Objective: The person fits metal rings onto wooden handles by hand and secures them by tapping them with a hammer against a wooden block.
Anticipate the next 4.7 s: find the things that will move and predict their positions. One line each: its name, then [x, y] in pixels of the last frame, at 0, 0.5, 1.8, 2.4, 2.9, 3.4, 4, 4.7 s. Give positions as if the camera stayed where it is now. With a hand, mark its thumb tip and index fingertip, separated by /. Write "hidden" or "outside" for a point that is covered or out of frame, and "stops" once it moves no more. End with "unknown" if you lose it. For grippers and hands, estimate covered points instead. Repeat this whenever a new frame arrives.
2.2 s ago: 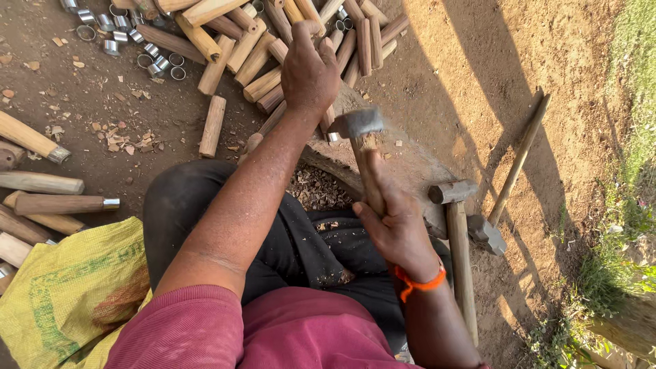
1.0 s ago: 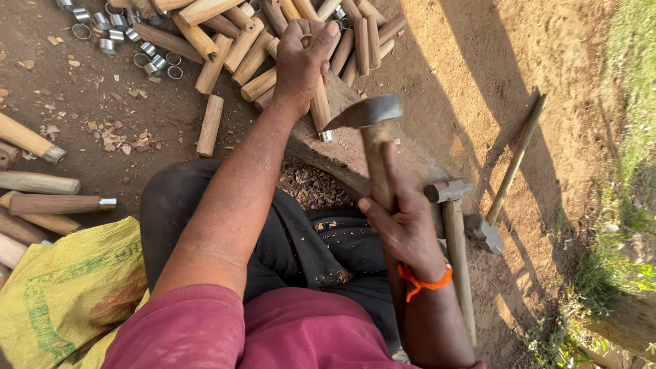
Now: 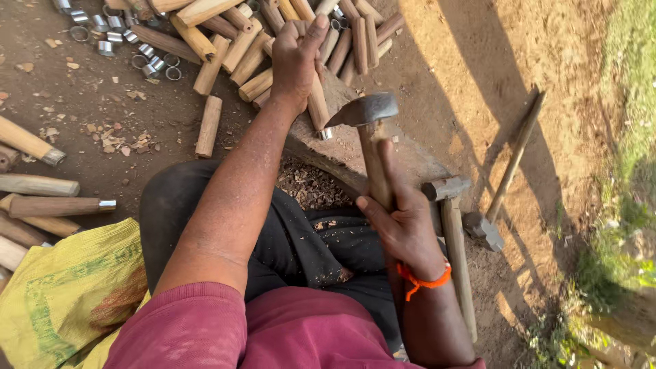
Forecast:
long-handled adze with pointed steel head: [377, 170] [366, 173] [423, 187] [369, 173] [414, 182] [387, 178] [364, 173] [405, 181]
left hand: [322, 20]/[312, 39] [314, 13]/[302, 19] [310, 13]/[315, 33] [318, 14]/[314, 36] [308, 16]/[314, 34] [309, 18]/[310, 31] [311, 13]/[310, 32] [306, 18]/[321, 24]
right hand: [363, 203]/[390, 143] [352, 206]/[376, 148] [391, 221]/[446, 161] [369, 210]/[402, 152] [384, 222]/[433, 169] [363, 210]/[390, 155] [362, 205]/[394, 145] [382, 216]/[428, 157]

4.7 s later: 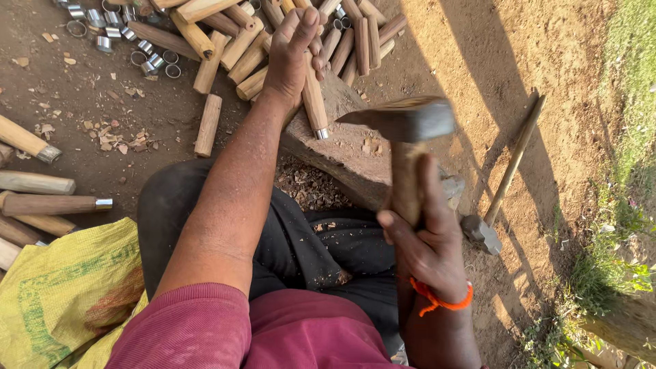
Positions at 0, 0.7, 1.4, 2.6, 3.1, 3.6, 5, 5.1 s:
long-handled adze with pointed steel head: [407, 182] [386, 184] [377, 250] stops
small blunt hammer with wooden handle: [453, 189] [453, 189] [463, 279] [505, 239] [490, 206] [512, 221] [475, 264] [414, 233]
short wooden handle with metal ferrule: [313, 96] [356, 69] [281, 155] [331, 110] [334, 112] [328, 112] [340, 194] [338, 192]
left hand: [308, 20]/[322, 26] [379, 64]/[366, 47] [272, 161]/[260, 141] [325, 136]/[327, 109] [329, 133]/[333, 105] [324, 130]/[332, 99] [339, 207]/[352, 197] [340, 207]/[349, 197]
right hand: [383, 217]/[429, 158] [375, 211]/[382, 175] [419, 251]/[447, 225] [423, 203]/[477, 141] [436, 200]/[456, 137] [439, 202]/[462, 132] [404, 235]/[458, 190] [380, 229]/[396, 174]

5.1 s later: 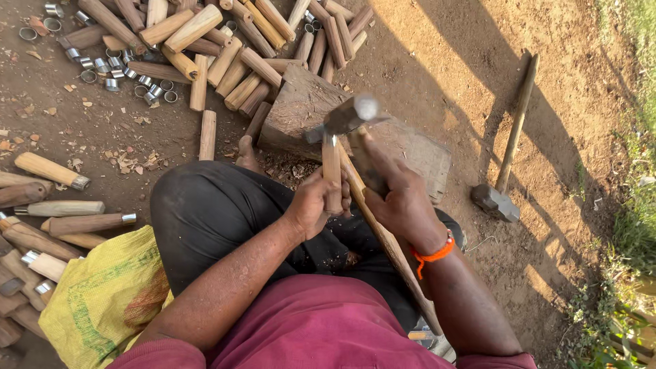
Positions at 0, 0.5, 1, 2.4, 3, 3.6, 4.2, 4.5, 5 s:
small blunt hammer with wooden handle: [371, 169] [380, 167] [375, 164] [369, 173] [469, 234] [512, 233] [420, 162] [388, 157] [406, 168]
short wooden handle with metal ferrule: [332, 172] [333, 170] [332, 171] [327, 176] [340, 112] [352, 105] stops
left hand: [335, 184]/[344, 176] [338, 183]/[344, 170] [338, 178]/[343, 170] [318, 158]/[340, 171] [356, 124]/[345, 122] [362, 123]/[348, 114] [359, 115]/[347, 106] [360, 113]/[351, 96] [357, 112]/[347, 99]
right hand: [369, 193]/[370, 140] [370, 191]/[384, 137] [376, 190]/[381, 133] [370, 195]/[371, 143] [440, 247]/[475, 202] [466, 251]/[519, 211] [410, 191]/[430, 137] [381, 173]/[400, 100] [381, 180]/[408, 105]

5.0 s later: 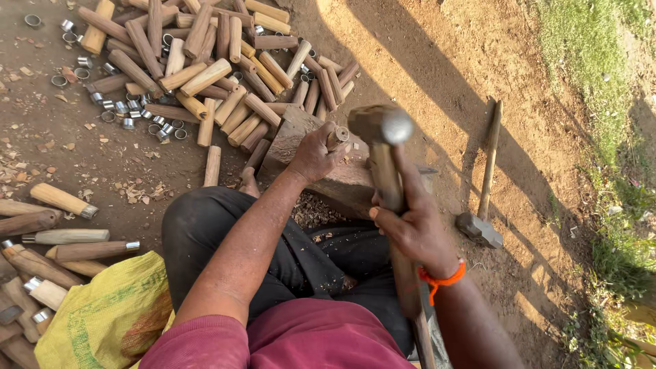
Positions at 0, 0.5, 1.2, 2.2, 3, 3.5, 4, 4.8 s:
small blunt hammer with wooden handle: [390, 190] [381, 196] hidden [372, 215] [372, 215] [372, 215] [372, 215] [368, 232]
short wooden handle with metal ferrule: [337, 138] [327, 137] [359, 213] [355, 258] [388, 262] [385, 262] [391, 252] [325, 130]
left hand: [346, 147]/[337, 136] [340, 150]/[337, 136] [369, 199]/[369, 190] [359, 222]/[348, 236] [370, 225]/[414, 223] [406, 281]/[407, 234] [404, 284]/[396, 249] [336, 131]/[320, 110]
right hand: [370, 205]/[389, 137] [368, 206]/[386, 149] [354, 240]/[345, 226] [356, 268]/[347, 256] [402, 259]/[373, 295] [405, 261]/[366, 268] [406, 265]/[367, 268] [367, 276]/[376, 221]

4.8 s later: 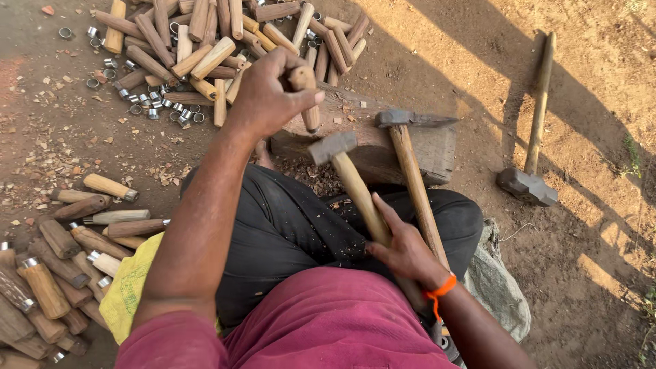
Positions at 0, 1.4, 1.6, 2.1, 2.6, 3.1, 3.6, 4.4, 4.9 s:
long-handled adze with pointed steel head: [416, 190] [368, 138] [365, 139] [372, 133] [369, 133] [353, 141] [357, 136] [379, 136] [393, 169]
small blunt hammer with wooden handle: [361, 200] [357, 221] stops
left hand: [317, 97]/[300, 76] [313, 80]/[320, 88] [311, 76]/[317, 86] [308, 76]/[314, 88] [310, 77]/[315, 88] [311, 77]/[315, 87] [304, 77]/[312, 96] [303, 82]/[311, 99] [314, 73]/[325, 72]
right hand: [367, 245]/[375, 189] [352, 168]/[350, 103] [354, 167]/[352, 106] [358, 163]/[359, 101] [352, 163]/[348, 102] [350, 169]/[341, 112] [347, 162]/[343, 100] [362, 163]/[363, 102] [381, 181]/[386, 129]

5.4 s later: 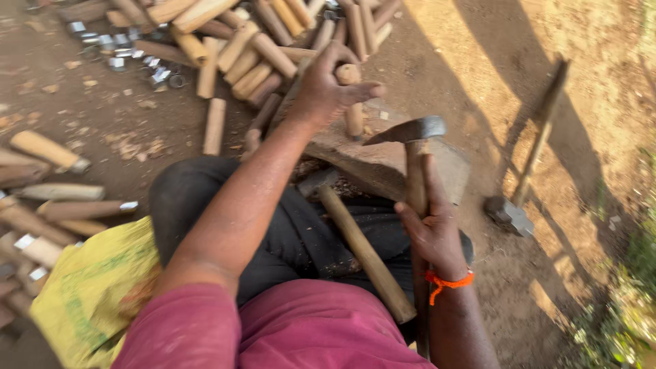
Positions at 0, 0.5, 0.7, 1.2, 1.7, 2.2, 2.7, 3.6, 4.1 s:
long-handled adze with pointed steel head: [417, 195] [425, 164] [419, 164] [442, 184] [459, 206] [466, 208] [456, 222] [475, 218] [460, 215]
short wooden handle with metal ferrule: [352, 101] [74, 140] outside hidden hidden hidden hidden hidden hidden
small shiny metal ring: hidden hidden hidden hidden hidden hidden hidden [316, 70] [341, 84]
left hand: [380, 91]/[356, 64] [86, 149]/[54, 145] outside [115, 151]/[84, 131] [178, 23]/[176, 23] [161, 53]/[149, 41] [279, 28]/[269, 17] [304, 65]/[305, 65] [327, 77]/[329, 72]
right hand: [405, 207]/[436, 161] [409, 193]/[431, 145] [400, 183]/[414, 158] [422, 193]/[459, 143] [437, 216]/[482, 178] [445, 221]/[493, 187] [434, 227]/[474, 192] [464, 215]/[510, 178] [450, 216]/[485, 183]

